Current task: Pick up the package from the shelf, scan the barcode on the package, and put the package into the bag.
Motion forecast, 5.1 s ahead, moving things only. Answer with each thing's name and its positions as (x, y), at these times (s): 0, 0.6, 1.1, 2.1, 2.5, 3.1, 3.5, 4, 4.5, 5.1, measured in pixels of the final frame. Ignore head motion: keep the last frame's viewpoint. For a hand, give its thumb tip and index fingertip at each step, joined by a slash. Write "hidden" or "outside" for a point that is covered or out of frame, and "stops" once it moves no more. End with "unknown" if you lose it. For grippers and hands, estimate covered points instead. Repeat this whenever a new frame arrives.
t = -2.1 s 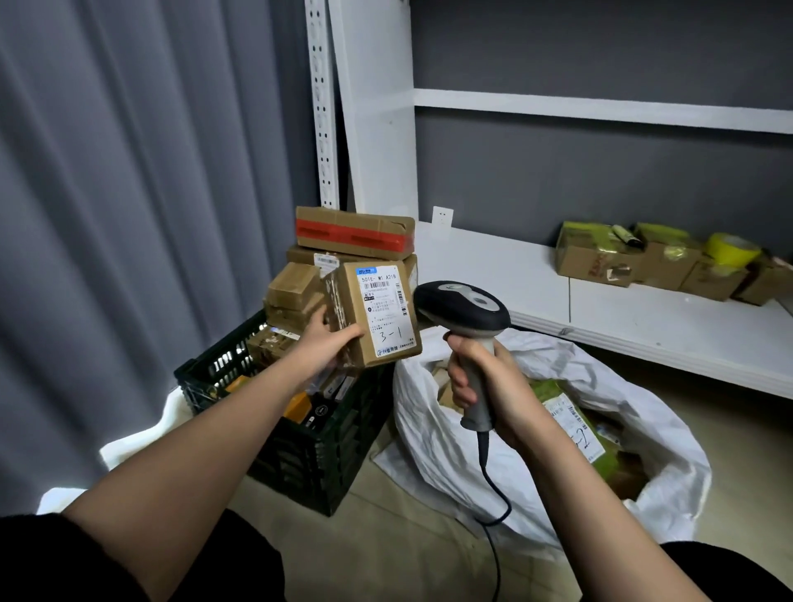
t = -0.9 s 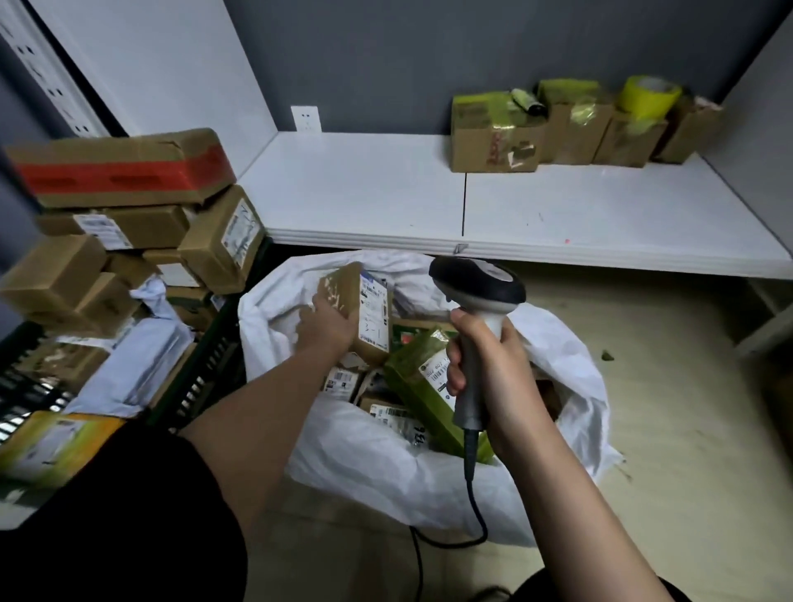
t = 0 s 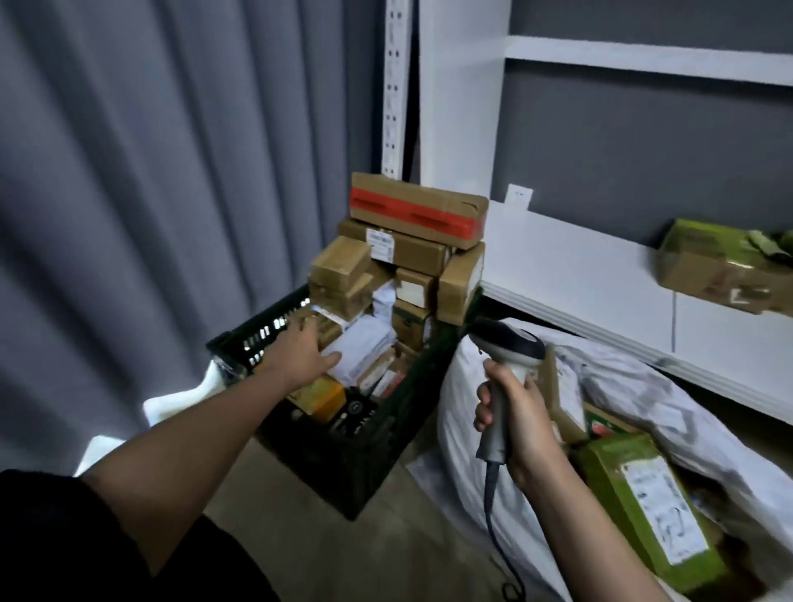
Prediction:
handheld barcode scanner: (504, 370) (405, 318) (424, 329) (598, 415) (563, 426) (554, 433) (558, 427) (765, 465) outside (792, 477)
small flat brown box: (341, 262) (346, 257) (339, 279) (495, 339) (430, 317) (426, 299) (430, 298) (518, 355) (612, 397) (603, 401)
left hand: (342, 352)/(318, 320) (361, 279)/(322, 248) (326, 277)/(327, 287) (459, 398)/(437, 361) (405, 358)/(378, 318) (401, 340)/(375, 306) (403, 338)/(378, 305) (508, 382)/(482, 347) (615, 419)/(624, 375) (593, 419)/(621, 388)
right hand: (481, 362)/(484, 370) (390, 315)/(396, 321) (403, 329)/(407, 334) (560, 379)/(584, 379) (525, 429)/(533, 438) (512, 443)/(524, 448) (514, 423)/(537, 449) (726, 443)/(741, 460) outside (769, 459)/(768, 466)

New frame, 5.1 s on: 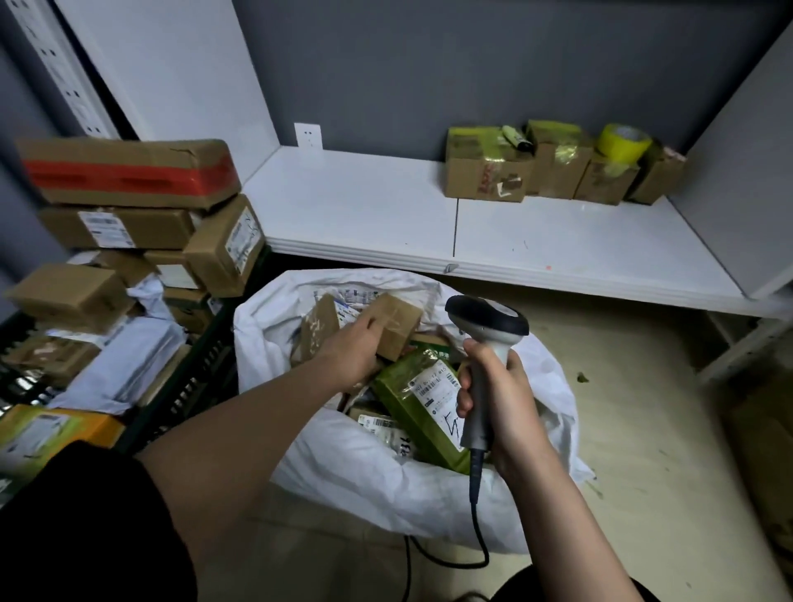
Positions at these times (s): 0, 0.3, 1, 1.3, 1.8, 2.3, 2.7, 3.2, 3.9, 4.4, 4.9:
handheld barcode scanner: (484, 348) (394, 354) (231, 209) (254, 225) (255, 233) (230, 249) (267, 294) (277, 289) (203, 258) (3, 405) outside
long brown box with red tape: (129, 173) (129, 173) (119, 164) (129, 168) (121, 165) outside outside outside outside outside outside
left hand: (367, 350)/(388, 310) (244, 327)/(251, 285) (158, 208)/(144, 116) (205, 210)/(203, 132) (176, 214)/(173, 147) outside outside outside outside/(28, 421) (28, 419)/(20, 387) (39, 405)/(19, 379)
right hand: (464, 339)/(470, 344) (372, 351)/(380, 355) (211, 206)/(221, 215) (235, 221)/(245, 227) (236, 239)/(246, 239) (181, 248)/(199, 241) (188, 266)/(249, 259) (199, 271)/(247, 268) (118, 278)/(194, 253) outside/(14, 442) outside

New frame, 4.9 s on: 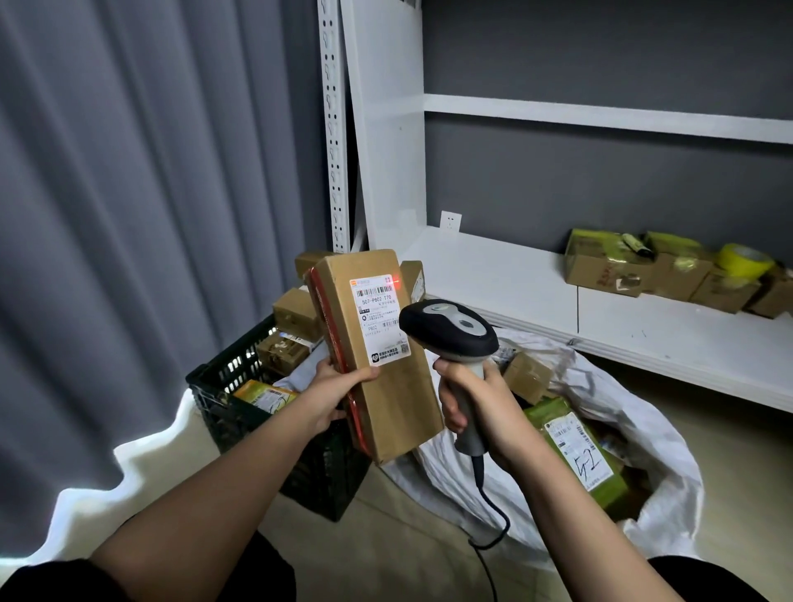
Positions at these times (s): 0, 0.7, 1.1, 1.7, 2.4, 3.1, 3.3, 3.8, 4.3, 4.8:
handheld barcode scanner: (457, 357) (512, 357) (699, 429) (724, 504) (783, 422) outside outside outside outside outside
long brown box with red tape: (375, 354) (423, 348) (604, 377) (701, 414) (684, 403) (704, 383) (704, 383) (704, 383) (704, 383) hidden
large white woven bag: (545, 453) (545, 453) (545, 453) (482, 443) (511, 433) (536, 444) (548, 434) (537, 435) (520, 417) (519, 420)
left hand: (381, 368)/(344, 354) (413, 353)/(370, 340) (542, 381)/(512, 327) (600, 443)/(598, 387) (660, 443)/(659, 407) (446, 401)/(458, 390) (463, 350)/(466, 342) (480, 397)/(475, 375) (492, 389)/(485, 371) (515, 405)/(510, 352)
right hand: (434, 365)/(447, 384) (487, 357)/(496, 369) (663, 421)/(676, 425) (683, 494)/(720, 512) (733, 411)/(764, 417) (774, 425)/outside (777, 423)/outside outside outside outside

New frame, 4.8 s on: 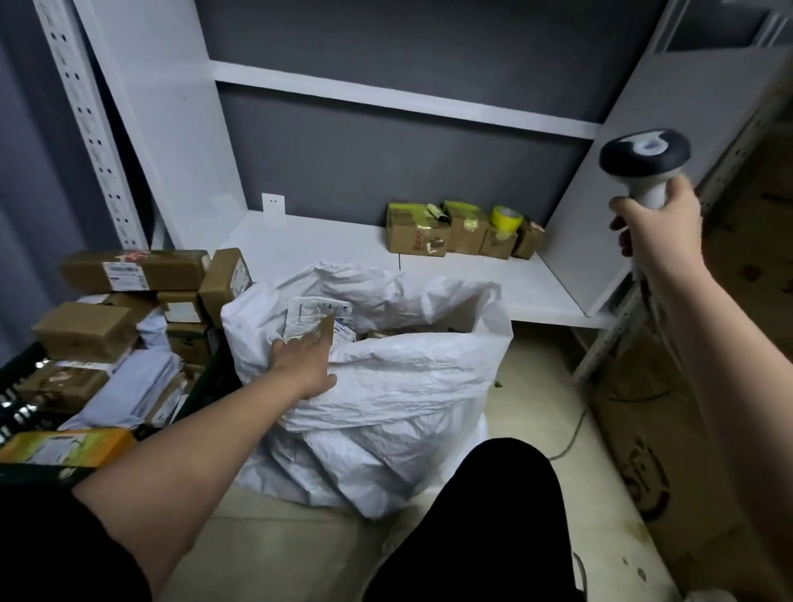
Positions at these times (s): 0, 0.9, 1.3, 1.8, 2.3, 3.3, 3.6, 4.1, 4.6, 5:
handheld barcode scanner: (646, 177) (218, 322) (184, 357) (198, 358) (184, 352) (149, 347) (152, 345) (199, 330) (392, 300) (415, 319)
white plastic mailer: (128, 389) (128, 389) (128, 389) (143, 368) (113, 364) (107, 337) (103, 338) (131, 339) (328, 283) hidden
large white woven bag: (368, 382) (391, 366) stops
left hand: (337, 368)/(327, 321) (83, 427)/(57, 408) (139, 410)/(89, 397) (141, 380)/(91, 382) (47, 389)/(90, 401) (39, 391)/(95, 374) (37, 391)/(93, 376) (69, 379)/(111, 377) (315, 273)/(287, 276) (347, 300)/(340, 311)
right hand: (617, 198)/(634, 182) (202, 334)/(209, 337) (169, 371)/(172, 365) (182, 369)/(187, 366) (156, 361)/(178, 361) (119, 356)/(125, 374) (122, 354)/(129, 373) (167, 334)/(179, 345) (371, 299)/(377, 299) (396, 317)/(401, 320)

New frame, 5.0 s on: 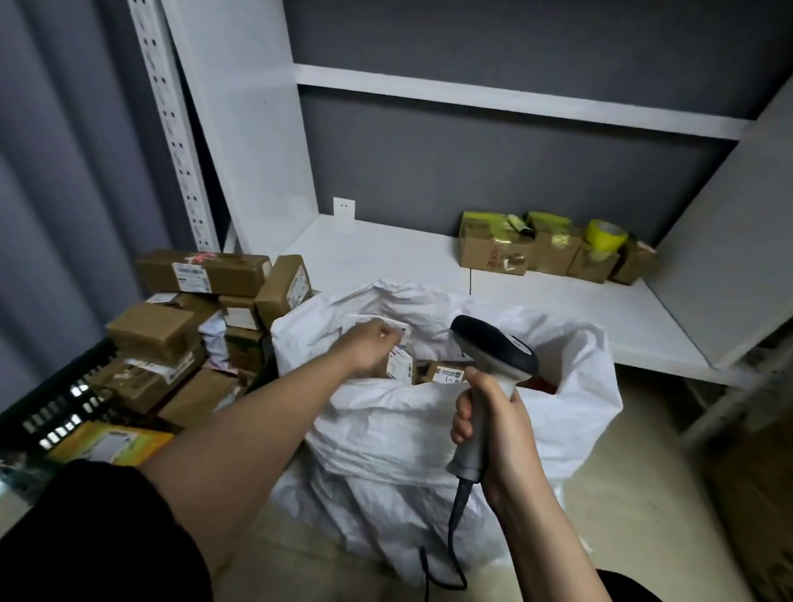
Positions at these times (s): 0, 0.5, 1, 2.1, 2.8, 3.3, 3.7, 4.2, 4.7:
handheld barcode scanner: (489, 376) (238, 345) (217, 330) (239, 357) (286, 405) (269, 416) (196, 421) (182, 434) (222, 414)
brown box with teal-dot label: (152, 333) (152, 333) (145, 323) (133, 343) (214, 348) (157, 362) (123, 382) (125, 378) (143, 368)
left hand: (404, 332)/(395, 342) (148, 375)/(108, 350) (154, 344)/(175, 298) (84, 375)/(51, 330) (148, 452)/(183, 401) (164, 423)/(140, 409) (108, 446)/(84, 417) (123, 434)/(87, 414) (137, 420)/(97, 402)
right hand: (463, 371)/(470, 375) (211, 352)/(221, 359) (201, 334)/(210, 337) (181, 342)/(211, 343) (228, 381)/(258, 380) (221, 422)/(248, 417) (167, 426)/(184, 469) (134, 463)/(179, 474) (192, 422)/(212, 441)

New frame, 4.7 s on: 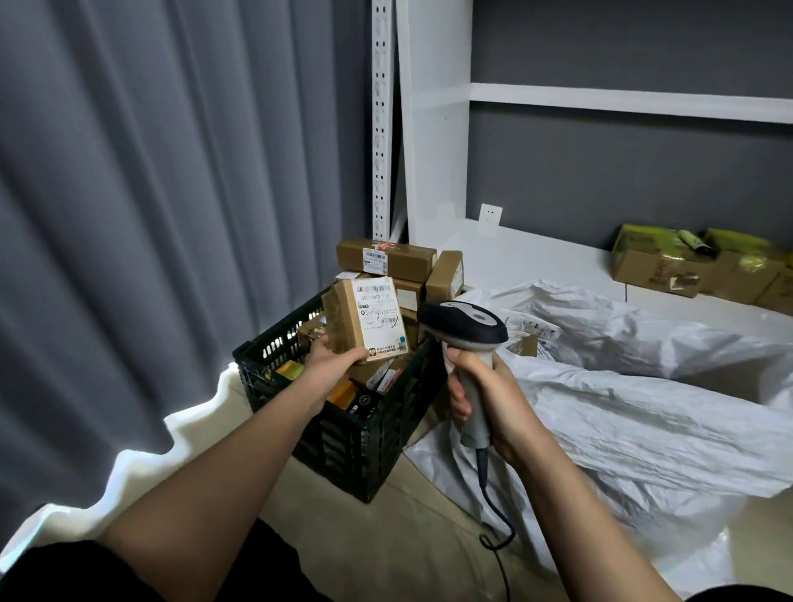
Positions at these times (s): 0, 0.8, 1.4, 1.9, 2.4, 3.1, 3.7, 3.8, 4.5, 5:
handheld barcode scanner: (466, 349) (695, 322) (520, 290) (469, 286) (483, 293) (479, 344) (456, 359) (452, 358) (454, 355) (539, 339)
brown box with teal-dot label: (365, 319) (570, 340) (571, 359) stops
flat brown box marked 5-2: (445, 276) (445, 276) (445, 276) (445, 276) (447, 272) (402, 303) (373, 305) (372, 307) (374, 304) (445, 275)
left hand: (371, 352)/(337, 337) (603, 323)/(556, 314) (420, 293)/(418, 299) (439, 288)/(416, 279) (447, 287)/(425, 274) (359, 292)/(346, 289) (334, 295)/(314, 286) (334, 294)/(314, 285) (334, 293)/(316, 285) (417, 263)/(392, 252)
right hand: (444, 350)/(457, 367) (671, 310)/(674, 319) (502, 287)/(505, 292) (455, 282)/(465, 288) (470, 290)/(478, 295) (455, 345)/(468, 356) (434, 368)/(447, 378) (433, 370)/(445, 379) (432, 364)/(445, 373) (515, 338)/(523, 340)

